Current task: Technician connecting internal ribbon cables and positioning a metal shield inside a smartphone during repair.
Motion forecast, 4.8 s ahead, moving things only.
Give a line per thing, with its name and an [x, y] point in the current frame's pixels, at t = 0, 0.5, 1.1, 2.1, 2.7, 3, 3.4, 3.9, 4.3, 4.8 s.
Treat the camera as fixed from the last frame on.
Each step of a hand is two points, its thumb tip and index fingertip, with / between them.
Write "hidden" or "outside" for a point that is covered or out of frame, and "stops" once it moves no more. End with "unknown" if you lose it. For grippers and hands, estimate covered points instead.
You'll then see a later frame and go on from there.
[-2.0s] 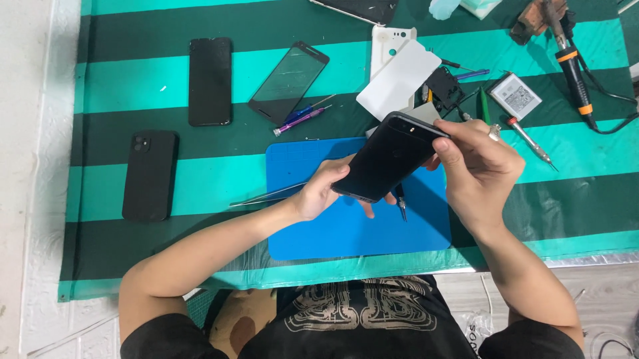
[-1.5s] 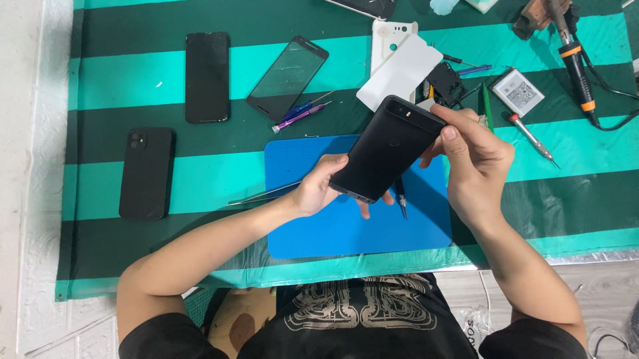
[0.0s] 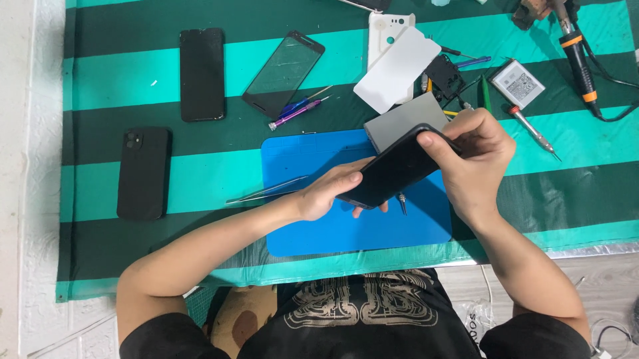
black smartphone with exposed metal frame: [395, 167] [390, 162] [388, 160] [395, 145] [371, 131] [370, 131] [381, 120] [379, 136] [303, 94] [311, 94]
left hand: [361, 176]/[399, 178] [354, 166]/[390, 184] [354, 186]/[392, 180] [380, 196]/[387, 147] [365, 157]/[340, 119] [364, 158]/[326, 117] [365, 163]/[325, 113] [330, 140]/[384, 137] [305, 128]/[286, 71] [327, 131]/[299, 75]
right hand: [422, 132]/[448, 140] [423, 132]/[427, 119] [437, 125]/[441, 125] [413, 159]/[430, 108] [396, 143]/[392, 119] [403, 141]/[400, 109] [420, 132]/[423, 97] [412, 132]/[420, 87] [506, 87]/[534, 39] [482, 106]/[497, 108]

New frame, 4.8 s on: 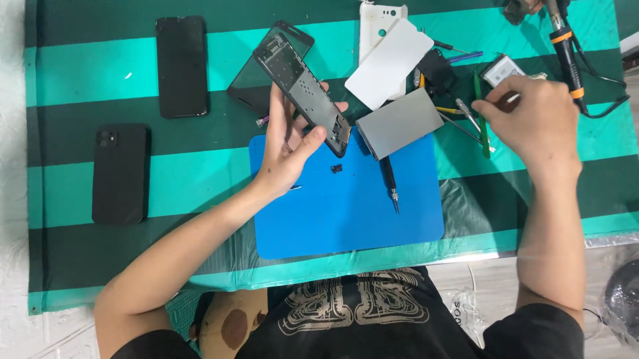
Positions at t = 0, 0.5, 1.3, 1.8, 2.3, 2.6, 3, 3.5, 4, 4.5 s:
black smartphone with exposed metal frame: [303, 91] [262, 62] [298, 97] [321, 123] [323, 128] [327, 135] [327, 138] [327, 140] [325, 136] [317, 128]
metal tweezers: [254, 194] [254, 194] [415, 174] [432, 127] [419, 136] [416, 138] [404, 141] [406, 144] [406, 145] [412, 137]
left hand: [321, 130]/[290, 70] [275, 96]/[233, 22] [310, 134]/[305, 65] [342, 151]/[312, 93] [343, 153]/[315, 97] [345, 161]/[319, 105] [346, 165]/[322, 104] [348, 170]/[333, 121] [347, 171]/[331, 119] [342, 151]/[311, 100]
right hand: [475, 103]/[490, 104] [346, 196]/[320, 195] [428, 184]/[449, 171] [425, 128]/[439, 124] [406, 143]/[424, 134] [408, 152]/[433, 137] [404, 141]/[404, 136] [395, 142]/[391, 141] [387, 145]/[387, 143] [419, 133]/[412, 128]

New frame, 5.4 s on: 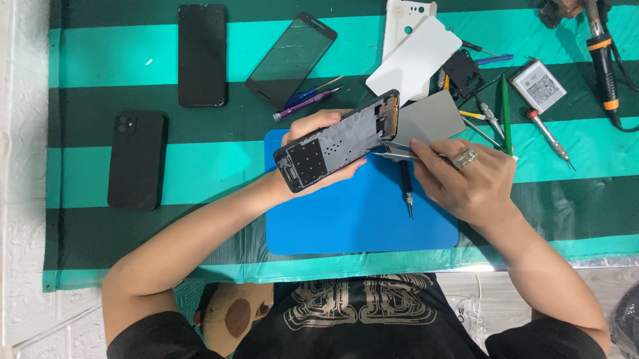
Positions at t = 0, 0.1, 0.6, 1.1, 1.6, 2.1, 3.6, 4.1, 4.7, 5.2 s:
black smartphone with exposed metal frame: [337, 142] [339, 142] [341, 141] [344, 147] [345, 140] [340, 130] [352, 150] stops
metal tweezers: [419, 157] [420, 156] [424, 158] [430, 165] [426, 160] [420, 161] [416, 166] [427, 147] [433, 151] [449, 178]
left hand: [367, 152]/[349, 114] [367, 156]/[351, 119] [360, 162]/[348, 123] [361, 172]/[353, 133] [362, 165]/[351, 119] [356, 154]/[339, 101] [363, 176]/[355, 123] [364, 174]/[355, 120] [364, 173]/[351, 121] [364, 178]/[355, 115]
right hand: [416, 154]/[414, 150] [417, 153]/[412, 148] [422, 150]/[413, 152] [425, 157]/[417, 158] [419, 154]/[416, 157] [416, 163]/[412, 153] [401, 170]/[408, 164] [419, 146]/[426, 137] [420, 153]/[430, 143] [437, 182]/[443, 167]

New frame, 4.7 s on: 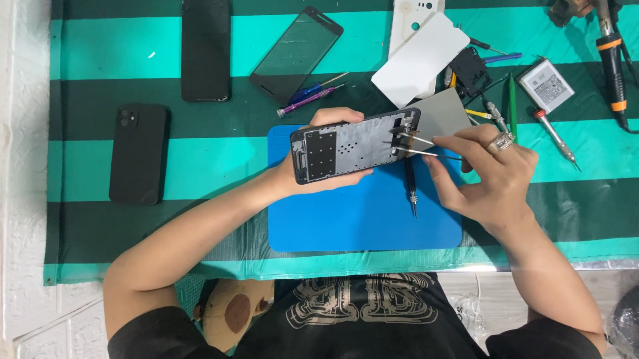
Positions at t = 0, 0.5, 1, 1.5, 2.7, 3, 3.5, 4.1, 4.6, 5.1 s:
black smartphone with exposed metal frame: [354, 146] [356, 144] [349, 153] [350, 152] [353, 146] [352, 139] [353, 132] [359, 139] stops
metal tweezers: [440, 151] [456, 177] [472, 176] [470, 177] [474, 171] [473, 166] [472, 158] [468, 161] stops
left hand: [369, 172]/[358, 119] [370, 176]/[362, 112] [367, 188]/[370, 113] [367, 189]/[372, 113] [369, 185]/[373, 106] [373, 176]/[375, 100] [371, 163]/[368, 93] [371, 172]/[372, 103] stops
right hand: [427, 152]/[437, 142] [444, 182]/[451, 166] [453, 177]/[466, 165] [450, 181]/[465, 165] [458, 170]/[467, 162] [458, 165]/[467, 157] [454, 155]/[466, 146] [448, 161]/[465, 147] stops

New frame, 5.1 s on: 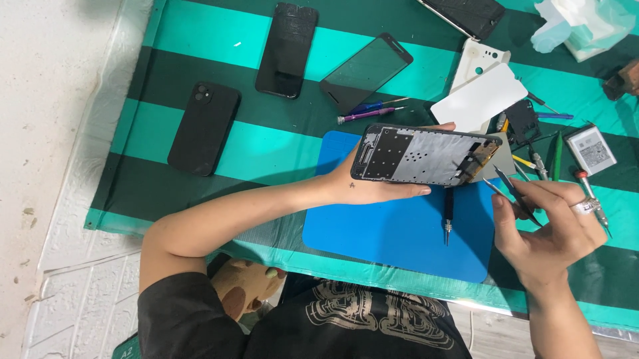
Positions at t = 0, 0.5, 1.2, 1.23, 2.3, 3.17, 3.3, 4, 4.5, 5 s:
black smartphone with exposed metal frame: [424, 155] [423, 154] [424, 158] [424, 158] [397, 158] [421, 121] [441, 127] [404, 157] [377, 156] [376, 161]
metal tweezers: [516, 198] [515, 198] [490, 197] [490, 198] [495, 197] [531, 177] [550, 166] [549, 212] [556, 211] [566, 209]
thin gray metallic sheet: [475, 158] [475, 158] [475, 158] [475, 158] [475, 158] [475, 158] [475, 158] [475, 158] [470, 156] [511, 144]
left hand: [432, 190]/[449, 130] [431, 191]/[448, 130] [431, 195]/[448, 119] [431, 196]/[448, 124] [426, 189]/[418, 122] [423, 151]/[427, 95] [419, 132]/[450, 120] [414, 144]/[398, 134] [371, 188]/[362, 134] [359, 190]/[380, 129]
right hand: [496, 193]/[513, 185] [495, 192]/[512, 186] [480, 197]/[494, 188] [479, 198]/[492, 189] [479, 197]/[493, 188] [524, 171]/[530, 161] [547, 171]/[553, 150] [554, 200]/[579, 185] [499, 177]/[498, 164] [559, 155]/[549, 151]

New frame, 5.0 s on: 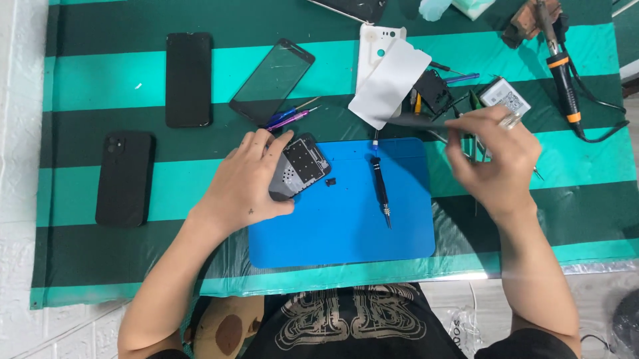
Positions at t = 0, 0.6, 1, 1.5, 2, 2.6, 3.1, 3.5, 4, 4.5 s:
black smartphone with exposed metal frame: [285, 176] [271, 180] stops
thin gray metallic sheet: [417, 123] [357, 148] [352, 170] [355, 169] [345, 160] [339, 150] [341, 155] [337, 154] stops
left hand: [286, 205]/[289, 140] [340, 201]/[318, 132] [342, 212]/[325, 161] [343, 210]/[324, 160] [324, 191]/[326, 194] [322, 185]/[324, 184] [335, 205]/[331, 192] stops
right hand: [455, 125]/[442, 124] [386, 178]/[381, 162] [367, 210]/[370, 189] [371, 189]/[371, 203] [366, 191]/[366, 158] [357, 194]/[354, 191] [344, 213]/[350, 196] [341, 213]/[345, 197] [340, 218]/[344, 196] [341, 210]/[343, 202]

